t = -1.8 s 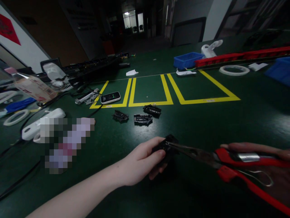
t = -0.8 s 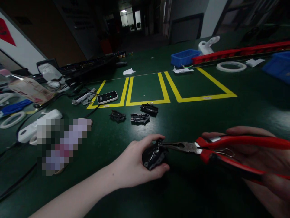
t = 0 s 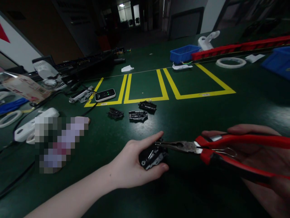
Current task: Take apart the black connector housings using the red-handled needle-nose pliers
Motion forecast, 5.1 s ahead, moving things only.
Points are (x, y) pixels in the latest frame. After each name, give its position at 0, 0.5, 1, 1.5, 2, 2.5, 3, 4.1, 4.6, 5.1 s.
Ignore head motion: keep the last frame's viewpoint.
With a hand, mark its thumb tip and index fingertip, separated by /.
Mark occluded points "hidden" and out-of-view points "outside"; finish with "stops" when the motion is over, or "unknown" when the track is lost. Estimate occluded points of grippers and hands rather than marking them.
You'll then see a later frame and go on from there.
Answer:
red-handled needle-nose pliers: (209, 150) (213, 149) (209, 152) (213, 137) (219, 131) (217, 135) (219, 137) (216, 137) (218, 136) (220, 137)
black connector housing: (152, 156) (151, 149) (153, 149) (160, 139) (167, 133) (169, 135) (168, 135) (167, 139) (168, 141) (164, 139)
left hand: (166, 168)/(166, 132) (158, 160)/(162, 136) (158, 157)/(160, 141) (168, 146)/(158, 143) (179, 140)/(163, 139) (177, 143)/(163, 139) (179, 142)/(162, 140) (177, 147)/(162, 142) (182, 151)/(169, 146) (183, 151)/(169, 144)
right hand: (257, 166)/(230, 130) (268, 175)/(239, 131) (245, 188)/(233, 138) (242, 147)/(234, 116) (244, 139)/(242, 110) (240, 148)/(238, 117) (247, 151)/(247, 118) (242, 143)/(239, 116) (254, 136)/(237, 115) (260, 138)/(242, 115)

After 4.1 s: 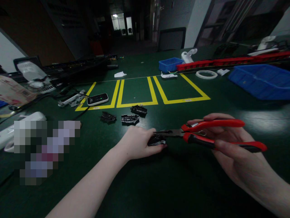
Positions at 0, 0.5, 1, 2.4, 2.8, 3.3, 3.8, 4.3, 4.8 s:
red-handled needle-nose pliers: (192, 133) (193, 133) (195, 133) (197, 133) (199, 131) (198, 128) (197, 133) stops
left hand: (164, 145)/(152, 142) (168, 149)/(158, 145) (168, 148)/(158, 143) (168, 147)/(159, 138) (166, 143)/(161, 134) (167, 142)/(159, 114) (175, 163)/(167, 130) (170, 151)/(168, 122) (169, 149)/(168, 125)
right hand: (208, 137)/(207, 116) (214, 130)/(206, 116) (217, 131)/(209, 116) (215, 134)/(212, 115) (218, 137)/(217, 114) (212, 134)/(217, 113) (212, 139)/(211, 117) (215, 137)/(214, 115) (219, 136)/(218, 115)

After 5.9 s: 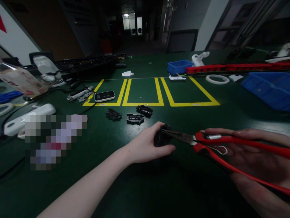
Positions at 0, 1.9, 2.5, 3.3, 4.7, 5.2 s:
red-handled needle-nose pliers: (207, 144) (195, 139) (195, 136) (201, 136) (202, 134) (200, 138)
black connector housing: (162, 136) (167, 147) (161, 137) (160, 135) (162, 135) (161, 138)
left hand: (176, 148)/(173, 131) (185, 157)/(173, 133) (160, 141)/(158, 134) (170, 138)/(161, 134) (170, 137)/(163, 131) (164, 142)/(158, 139)
right hand: (224, 160)/(237, 131) (207, 145)/(209, 127) (208, 140)/(208, 124) (215, 143)/(220, 121) (218, 135)/(221, 121) (217, 139)/(217, 124)

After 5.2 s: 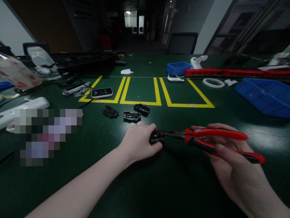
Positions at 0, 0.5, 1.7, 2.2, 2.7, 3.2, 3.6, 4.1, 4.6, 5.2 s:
red-handled needle-nose pliers: (194, 137) (193, 136) (197, 143) (193, 136) (190, 137) (196, 138) (198, 138) (198, 140) stops
left hand: (159, 141)/(154, 137) (170, 143)/(155, 143) (156, 143)/(153, 139) (156, 143)/(153, 139) (157, 142)/(159, 131) (157, 142)/(160, 121) (157, 140)/(166, 115) (158, 141)/(159, 124) (156, 142)/(153, 139) (156, 142)/(153, 141)
right hand: (210, 138)/(211, 124) (215, 130)/(203, 125) (216, 153)/(218, 127) (213, 135)/(205, 125) (210, 137)/(203, 127) (212, 141)/(213, 123) (214, 141)/(218, 125) (212, 150)/(218, 126) (211, 158)/(220, 130) (219, 148)/(216, 127)

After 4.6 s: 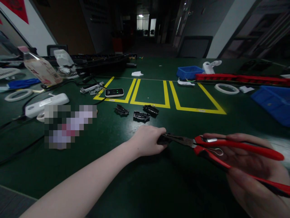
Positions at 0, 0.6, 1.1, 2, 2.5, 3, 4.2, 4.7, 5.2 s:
black connector housing: (164, 139) (164, 140) (165, 141) (166, 137) (163, 135) (164, 133) (165, 139) (165, 139) (165, 142)
left hand: (164, 142)/(161, 140) (164, 143)/(161, 141) (164, 144)/(162, 144) (166, 141)/(163, 135) (165, 138)/(166, 124) (174, 146)/(171, 119) (177, 157)/(176, 131) (180, 159)/(175, 134) (179, 159)/(173, 142)
right hand: (220, 161)/(230, 136) (229, 152)/(227, 132) (230, 167)/(240, 141) (232, 146)/(229, 132) (223, 159)/(229, 137) (224, 167)/(235, 140) unknown

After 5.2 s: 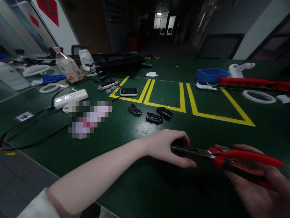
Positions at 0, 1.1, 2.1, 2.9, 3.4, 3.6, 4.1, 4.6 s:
red-handled needle-nose pliers: (223, 159) (228, 160) (228, 160) (234, 162) (238, 165) (235, 160) (239, 165) (247, 166)
left hand: (195, 169)/(189, 149) (199, 165)/(186, 153) (199, 165)/(187, 156) (201, 167)/(187, 154) (201, 172)/(187, 155) (201, 174)/(189, 155) (200, 169)/(188, 156) (200, 174)/(187, 156)
right hand: (259, 160)/(244, 151) (263, 162)/(245, 150) (260, 159)/(238, 147) (269, 160)/(249, 149) (279, 163)/(257, 151) (273, 158)/(253, 149) (289, 168)/(253, 149) outside/(266, 152)

